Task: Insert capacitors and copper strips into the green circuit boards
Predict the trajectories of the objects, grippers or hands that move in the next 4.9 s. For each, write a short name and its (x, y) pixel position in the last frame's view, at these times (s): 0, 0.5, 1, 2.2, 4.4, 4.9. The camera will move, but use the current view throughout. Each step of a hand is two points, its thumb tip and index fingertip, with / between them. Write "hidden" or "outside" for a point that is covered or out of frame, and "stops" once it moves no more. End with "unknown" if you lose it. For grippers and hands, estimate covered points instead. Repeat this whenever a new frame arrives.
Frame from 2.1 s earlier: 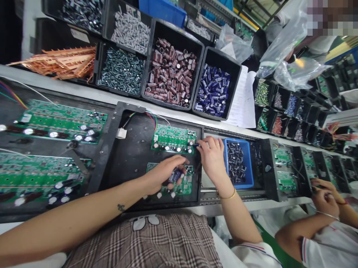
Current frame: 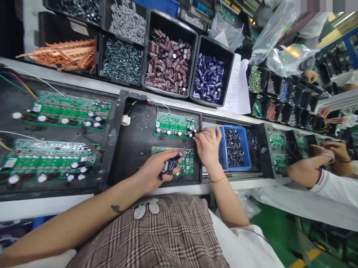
handful of blue capacitors: (170, 166) (173, 172) (175, 200) (174, 202) hidden hidden
left hand: (179, 155)/(183, 153) (184, 158)/(184, 163) (189, 187)/(192, 186) (187, 188)/(185, 189) unknown
right hand: (196, 137)/(194, 138) (193, 156)/(187, 145) (193, 165)/(188, 161) (192, 178)/(185, 172) (209, 177)/(206, 171) (199, 175)/(199, 172)

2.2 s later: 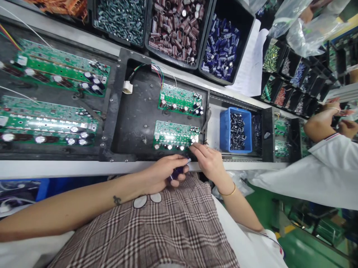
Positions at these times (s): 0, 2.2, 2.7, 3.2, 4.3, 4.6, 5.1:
right hand: (195, 153)/(188, 148) (213, 153)/(210, 147) (203, 151)/(202, 148) (199, 154)/(196, 149) (204, 98)/(202, 96) stops

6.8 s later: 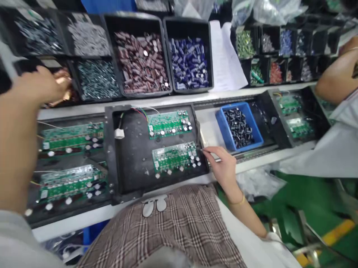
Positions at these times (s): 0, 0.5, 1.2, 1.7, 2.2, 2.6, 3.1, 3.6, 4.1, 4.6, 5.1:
bunch of copper strips: hidden hidden (156, 146) (162, 150) (161, 150) (146, 148) (125, 137) (125, 138) (121, 140) (134, 147) (140, 147)
right hand: (207, 153)/(203, 153) (198, 150)/(196, 150) (198, 149)/(196, 150) (197, 149)/(196, 150) (181, 155)/(169, 143) (167, 146)/(166, 149) (159, 122)/(158, 126) (162, 123)/(159, 127) (162, 124)/(157, 126) (159, 139)/(153, 141) (181, 156)/(173, 157)

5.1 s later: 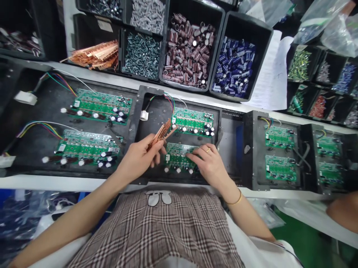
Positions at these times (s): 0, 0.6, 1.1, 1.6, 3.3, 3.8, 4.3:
bunch of copper strips: (162, 135) (167, 143) (144, 140) (122, 137) hidden hidden (122, 143)
black tray with two circuit boards: (176, 138) (176, 138) (176, 138) (176, 138) (48, 132) (49, 135) (61, 126)
left hand: (164, 143)/(163, 146) (172, 152)/(173, 147) unknown
right hand: (196, 158)/(187, 156) (200, 155)/(195, 153) (182, 166)/(177, 166) (181, 166)/(179, 170) (105, 160)/(129, 125) (103, 163)/(125, 125) (244, 163)/(259, 158)

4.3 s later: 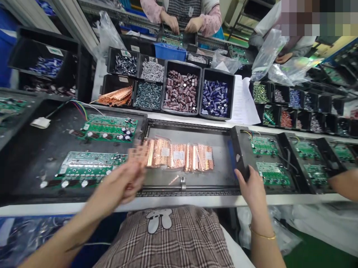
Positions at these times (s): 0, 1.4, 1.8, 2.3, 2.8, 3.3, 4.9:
bunch of copper strips: (139, 155) (160, 147) (166, 146) (163, 145) (165, 151) (162, 151) hidden
black tray with two circuit boards: (267, 161) (177, 154) stops
left hand: (153, 164)/(152, 175) (169, 152)/(164, 154) (177, 152)/(174, 150) (171, 150)/(169, 152) (170, 157)/(169, 161) (166, 158)/(167, 161) (158, 92)/(152, 88)
right hand: (237, 168)/(250, 163) (187, 135)/(183, 137) (177, 147)/(175, 147) (185, 141)/(181, 142) (183, 154)/(180, 150) (199, 168)/(190, 166) (203, 185)/(193, 182)

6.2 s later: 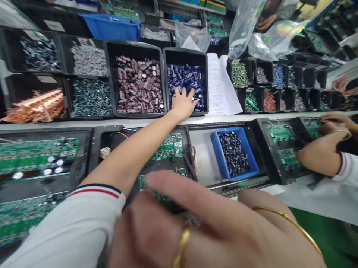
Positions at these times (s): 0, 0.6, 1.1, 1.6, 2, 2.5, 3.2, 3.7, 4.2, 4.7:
handful of blue capacitors: hidden hidden (186, 85) (156, 193) (162, 186) stops
left hand: (197, 103)/(193, 90) (194, 96)/(194, 90) (191, 80)/(194, 77) (165, 173)/(165, 172) (169, 166)/(171, 163) (166, 165)/(169, 170) (170, 172)/(174, 172) (168, 166)/(170, 172) (170, 169)/(174, 168) (167, 172)/(169, 174)

